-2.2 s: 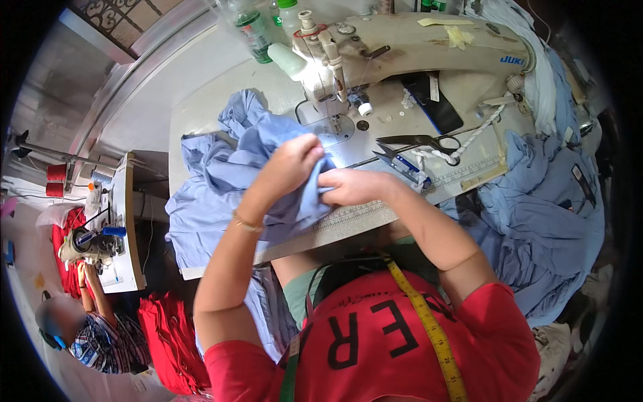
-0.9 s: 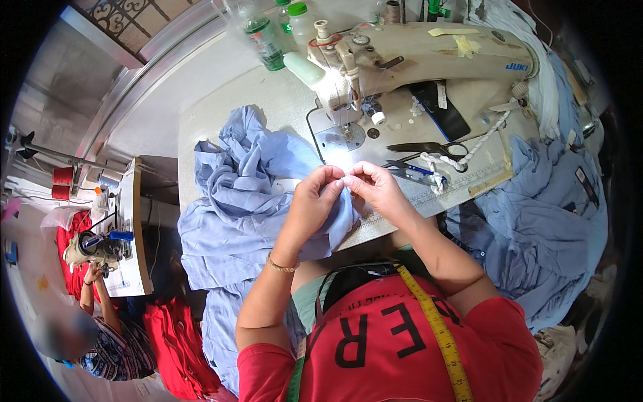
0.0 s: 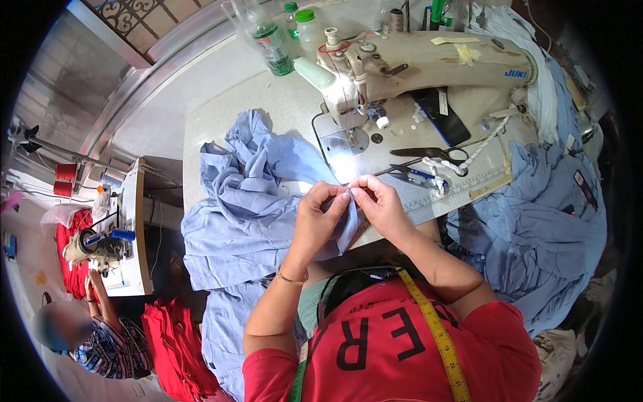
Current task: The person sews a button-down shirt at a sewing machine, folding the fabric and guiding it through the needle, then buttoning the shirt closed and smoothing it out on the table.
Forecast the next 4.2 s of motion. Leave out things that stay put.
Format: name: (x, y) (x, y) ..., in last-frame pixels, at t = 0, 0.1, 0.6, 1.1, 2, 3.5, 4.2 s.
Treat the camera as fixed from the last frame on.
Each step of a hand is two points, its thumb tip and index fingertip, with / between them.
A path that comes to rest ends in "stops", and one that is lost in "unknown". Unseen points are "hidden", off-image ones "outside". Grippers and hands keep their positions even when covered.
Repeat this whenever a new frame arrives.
right hand: (353, 191)/(348, 189) (355, 195)/(350, 191) (354, 201)/(351, 193) (355, 203)/(348, 200) (354, 201)/(349, 200) (358, 203)/(354, 208) (349, 208)/(348, 207)

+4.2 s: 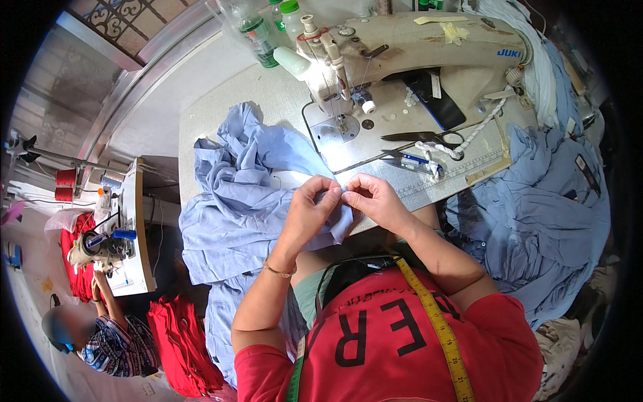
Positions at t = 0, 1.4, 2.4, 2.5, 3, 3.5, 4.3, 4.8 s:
light blue button-down shirt: (253, 197) (261, 172) (267, 177) stops
left hand: (338, 190)/(337, 194) (344, 150)/(342, 148) (344, 148)/(342, 145) (343, 149)/(340, 145) (340, 141)/(334, 135) (339, 138)/(334, 129) (339, 142)/(337, 140) (347, 153)/(342, 149)
right hand: (344, 196)/(342, 195) (370, 154)/(360, 148) (373, 163)/(360, 154) (373, 163)/(359, 154) (371, 155)/(357, 147) (372, 151)/(356, 141) (371, 152)/(355, 142) (365, 156)/(363, 144)

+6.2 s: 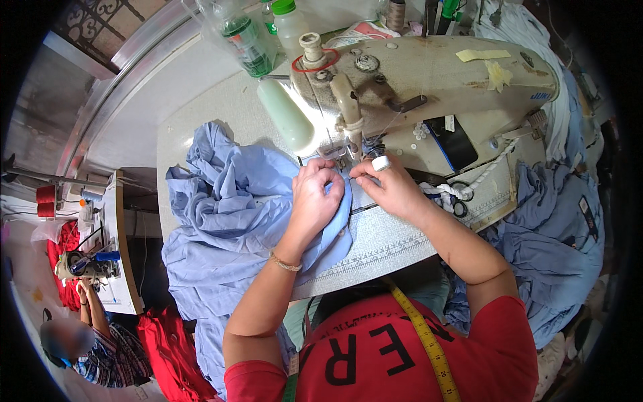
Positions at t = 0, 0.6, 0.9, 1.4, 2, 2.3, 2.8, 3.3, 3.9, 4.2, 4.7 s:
left hand: (339, 183)/(338, 181) (337, 180)/(334, 179) (348, 208)/(341, 182) (358, 224)/(344, 185) (358, 213)/(342, 175) (357, 211)/(341, 173) (360, 208)/(340, 171) (357, 206)/(342, 173) (359, 209)/(344, 175) (358, 208)/(345, 174) (353, 205)/(341, 174)
right hand: (360, 181)/(354, 177) (369, 199)/(355, 191) (367, 199)/(356, 192) (368, 195)/(352, 186) (368, 186)/(350, 176) (367, 186)/(351, 174) (368, 183)/(351, 172) (475, 156)/(474, 138) (499, 158)/(496, 138) (501, 156)/(504, 131) (499, 158)/(501, 134)

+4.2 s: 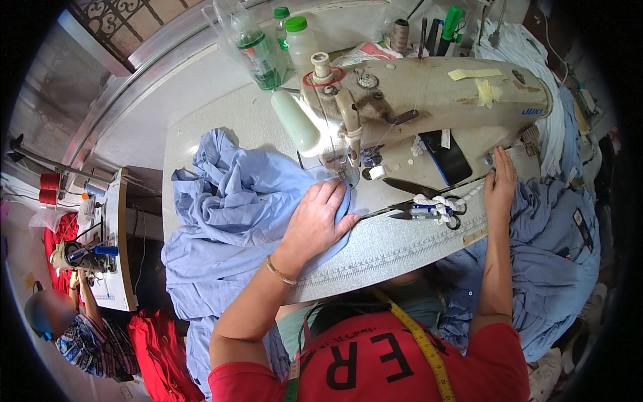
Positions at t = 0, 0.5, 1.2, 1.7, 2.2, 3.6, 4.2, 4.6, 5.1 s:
light blue button-down shirt: (246, 218) (246, 219) (243, 223) (246, 218) (228, 232) (228, 235) stops
blue-handled thread snips: (417, 211) (417, 211) (417, 211) (417, 211) (417, 211) (338, 216) (339, 214) (339, 216) (357, 208)
left hand: (355, 218)/(344, 186) (351, 215)/(341, 185) (345, 210)/(340, 186) (327, 177)/(323, 172) (307, 220)/(303, 217) (322, 210)/(320, 205) (324, 222)/(322, 198) (325, 223)/(323, 197) (327, 230)/(326, 220)
right hand: (495, 173)/(499, 148) (493, 175)/(496, 151) (544, 99)/(555, 89) (546, 100)/(538, 93) (476, 177)/(474, 160) (340, 217)/(342, 210) (340, 216)/(342, 207) (341, 217)/(342, 209) (346, 215)/(349, 200)

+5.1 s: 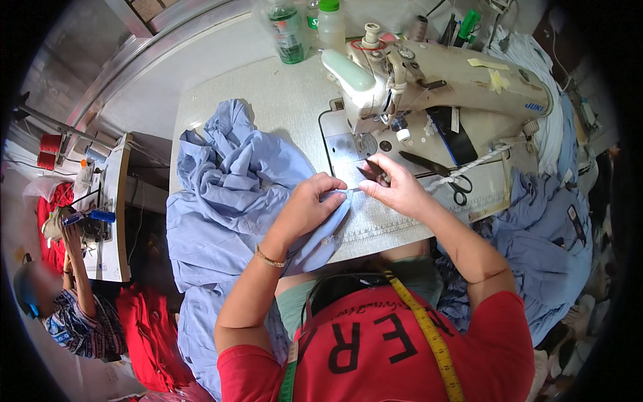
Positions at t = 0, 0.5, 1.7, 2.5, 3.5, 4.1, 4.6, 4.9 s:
blue-handled thread snips: (374, 176) (364, 202) (360, 207) (358, 206) (375, 205) (367, 212) stops
left hand: (341, 197)/(341, 188) (343, 202)/(343, 198) (347, 211)/(346, 208) (348, 212)/(348, 210) (343, 213)/(343, 205) (341, 219)/(345, 215) stops
right hand: (363, 182)/(365, 169) (355, 209)/(362, 201) (359, 214)/(366, 206) (359, 213)/(363, 205) (363, 215)/(361, 210) (357, 219)/(364, 214) (355, 216)/(355, 223) (354, 214)/(353, 226)

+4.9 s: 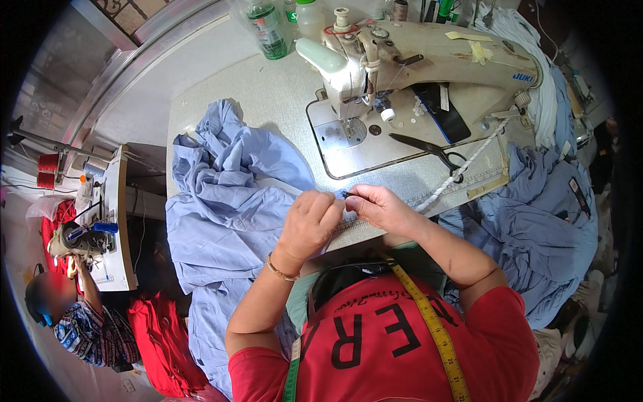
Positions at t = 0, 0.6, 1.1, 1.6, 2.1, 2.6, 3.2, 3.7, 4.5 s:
blue-handled thread snips: (355, 196) (369, 187) (365, 198) (363, 205) (363, 206) (378, 151) stops
left hand: (334, 207)/(340, 203) (338, 216)/(344, 206) (341, 219)/(347, 213) (340, 220)/(348, 215) (340, 221)/(348, 216) (341, 199)/(340, 192) (326, 182)/(324, 184) (305, 156)/(304, 162) (264, 168)/(268, 172)
right hand: (347, 201)/(348, 213) (355, 201)/(356, 197) (362, 217)/(368, 216) (361, 213)/(374, 220) (357, 208)/(371, 216) (381, 158)/(367, 147) (353, 150)/(350, 156) (319, 216)/(311, 210) (312, 206)/(309, 204)

